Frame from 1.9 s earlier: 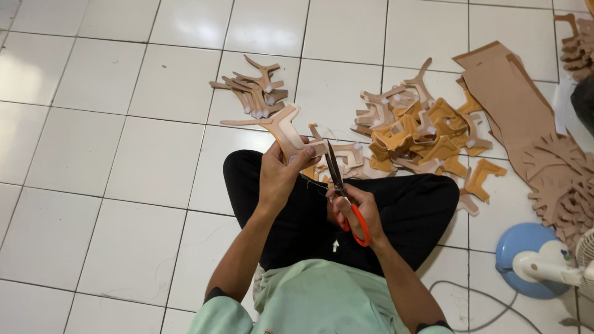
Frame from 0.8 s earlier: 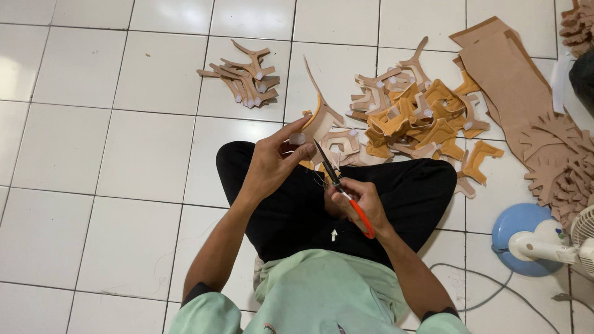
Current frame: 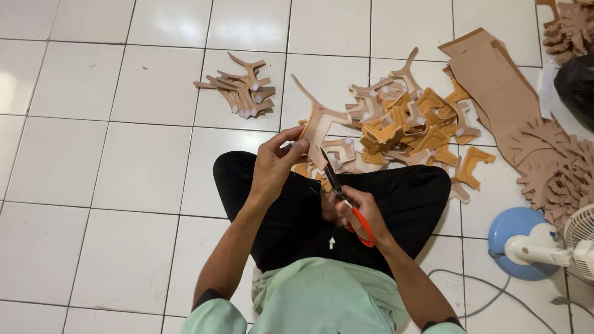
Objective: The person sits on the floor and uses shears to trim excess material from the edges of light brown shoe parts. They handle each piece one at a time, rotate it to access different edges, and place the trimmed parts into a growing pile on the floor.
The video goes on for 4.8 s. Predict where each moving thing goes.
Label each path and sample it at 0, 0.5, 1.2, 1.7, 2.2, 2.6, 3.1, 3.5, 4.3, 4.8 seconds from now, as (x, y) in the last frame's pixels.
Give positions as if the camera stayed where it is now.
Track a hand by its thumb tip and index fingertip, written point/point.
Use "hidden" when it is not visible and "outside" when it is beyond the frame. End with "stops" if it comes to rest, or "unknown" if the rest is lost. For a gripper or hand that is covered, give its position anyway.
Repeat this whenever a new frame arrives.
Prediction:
light brown branched shoe part: (317, 125) (326, 124) (323, 133) (326, 131) (319, 142) (313, 146) (332, 166) (335, 167) (300, 164) (301, 154)
left hand: (305, 144)/(306, 129) (316, 157)/(317, 142) (323, 162)/(316, 137) (330, 172)/(323, 140) (319, 159)/(311, 141) (311, 150)/(306, 129) (323, 162)/(320, 156) (327, 165)/(325, 159) (310, 154)/(304, 152) (305, 165)/(299, 137)
right hand: (340, 205)/(333, 205) (343, 201)/(329, 198) (343, 204)/(335, 209) (344, 203)/(335, 211) (340, 204)/(332, 209) (340, 209)/(336, 219) (342, 194)/(333, 197) (346, 191)/(336, 201) (349, 202)/(339, 208) (337, 208)/(336, 206)

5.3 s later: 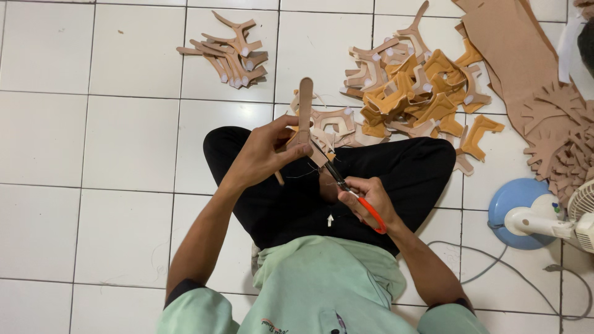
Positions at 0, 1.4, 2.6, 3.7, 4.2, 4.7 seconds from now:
red-handled shears: (344, 186) (352, 171) (378, 130) (368, 135) (388, 134) (378, 120)
light brown branched shoe part: (302, 139) (314, 130) (225, 33) stops
light brown branched shoe part with yellow backing: hidden hidden hidden hidden (355, 99) (297, 146)
left hand: (308, 146)/(306, 126) (308, 132)/(299, 129) (299, 104)/(289, 87) (373, 118)/(376, 86) (346, 103)/(348, 103) (290, 155)/(294, 156)
right hand: (341, 196)/(343, 203) (351, 173)/(342, 183) (380, 129)/(366, 138) (357, 130)/(357, 137) (385, 121)/(380, 120) (353, 117)/(367, 116)

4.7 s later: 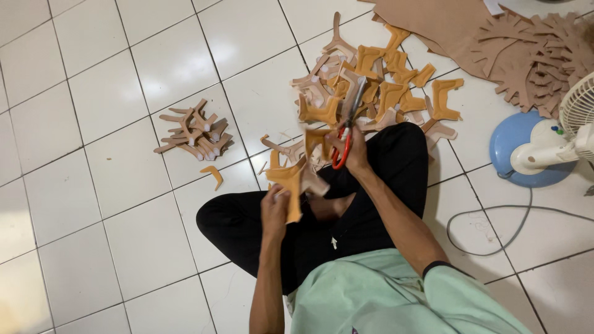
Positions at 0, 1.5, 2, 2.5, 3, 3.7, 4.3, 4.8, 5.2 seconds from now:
red-handled shears: (348, 125) (344, 152) (350, 171) (340, 194) (359, 139) (341, 184) (340, 157) (346, 161) (336, 190)
light brown branched shoe part with yellow backing: (290, 181) (308, 182) (304, 163) (300, 166) (319, 166) (303, 178) (289, 135) (293, 147) (263, 134)
left hand: (287, 192)/(291, 190) (306, 168)/(325, 166) (295, 157)/(291, 156) (292, 169)/(288, 166) (292, 180)/(285, 163) (295, 175)/(285, 161) (320, 183)/(314, 175) (311, 165)/(315, 164) (288, 154)/(286, 151)
right hand: (325, 134)/(337, 127) (325, 164)/(331, 147) (337, 181)/(336, 174) (351, 187)/(338, 209) (333, 152)/(339, 144) (330, 200)/(341, 174) (321, 171)/(326, 157) (324, 167)/(332, 157) (341, 188)/(333, 199)

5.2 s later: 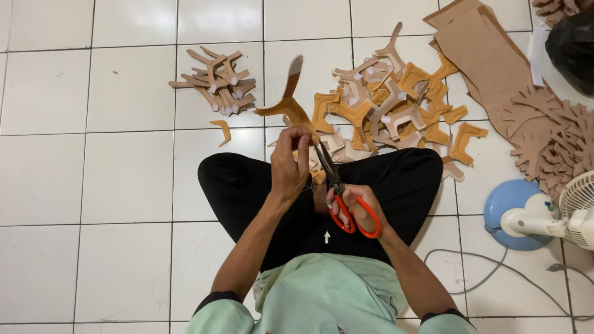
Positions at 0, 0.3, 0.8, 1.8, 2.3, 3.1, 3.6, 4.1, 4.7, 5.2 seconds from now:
red-handled shears: (339, 189) (342, 189) (333, 182) (347, 145) (364, 147) (360, 173) (352, 171) (336, 192) (338, 189) (338, 186)
light brown branched shoe part with yellow backing: (291, 109) (291, 113) (277, 106) (321, 122) (331, 158) (317, 160) (293, 148) (267, 154) (274, 154) (263, 138)
left hand: (307, 137)/(306, 134) (308, 143)/(307, 140) (301, 134)/(301, 131) (332, 149)/(321, 129) (324, 145)/(326, 139) (309, 143)/(310, 138) (309, 149)/(309, 139) (298, 150)/(288, 143) (304, 154)/(303, 138) (290, 145)/(299, 136)
right hand: (346, 189)/(331, 198) (358, 182)/(335, 204) (344, 182)/(324, 194) (332, 142)/(348, 127) (339, 156)/(349, 144) (341, 190)/(344, 179) (333, 175)/(351, 154) (341, 198)/(328, 205) (338, 197)/(327, 197) (342, 194)/(330, 197)

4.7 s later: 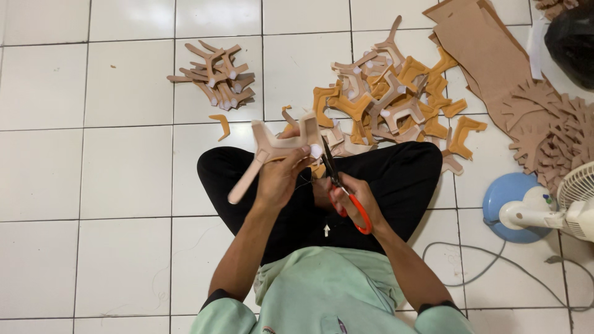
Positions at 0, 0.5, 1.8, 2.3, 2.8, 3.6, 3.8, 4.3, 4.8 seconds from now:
light brown branched shoe part with yellow backing: (274, 148) (262, 132) (311, 118) (313, 123) (311, 125) (314, 120) (312, 119) (312, 130) (331, 152)
left hand: (304, 148)/(303, 132) (290, 139)/(298, 130) (305, 141)/(302, 121) (301, 138)/(303, 123) (302, 140)/(304, 128) (308, 135)/(310, 123) (309, 137)/(310, 130) (305, 131)/(307, 119) (322, 150)/(318, 144)
right hand: (338, 191)/(327, 191) (342, 188)/(330, 191) (333, 193)/(325, 194) (333, 194)/(328, 202) (334, 196)/(329, 204) (339, 191)/(334, 202) (339, 194)/(329, 198) (342, 190)/(335, 202) (345, 177)/(331, 183)

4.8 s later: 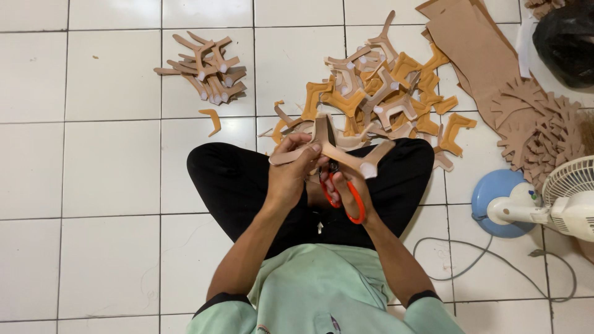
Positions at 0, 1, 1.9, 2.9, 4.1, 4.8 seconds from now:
red-handled shears: (334, 170) (339, 175) (340, 192) (350, 176) (352, 140) (359, 136)
light brown branched shoe part with yellow backing: (324, 148) (292, 144) (293, 146) (227, 118) (206, 52) (206, 52)
yellow-backed light brown shoe part: (314, 96) (314, 96) (314, 96) (314, 96) (309, 103) (326, 129)
left hand: (315, 147)/(311, 140) (298, 133)/(301, 134) (300, 155)/(295, 141) (233, 122)/(213, 105) (304, 115)/(297, 112) (319, 136)/(310, 116)
right hand: (338, 173)/(324, 179) (340, 181)/(333, 191) (337, 202)/(338, 205) (348, 183)/(340, 189) (343, 133)/(342, 143) (337, 139)/(347, 134)

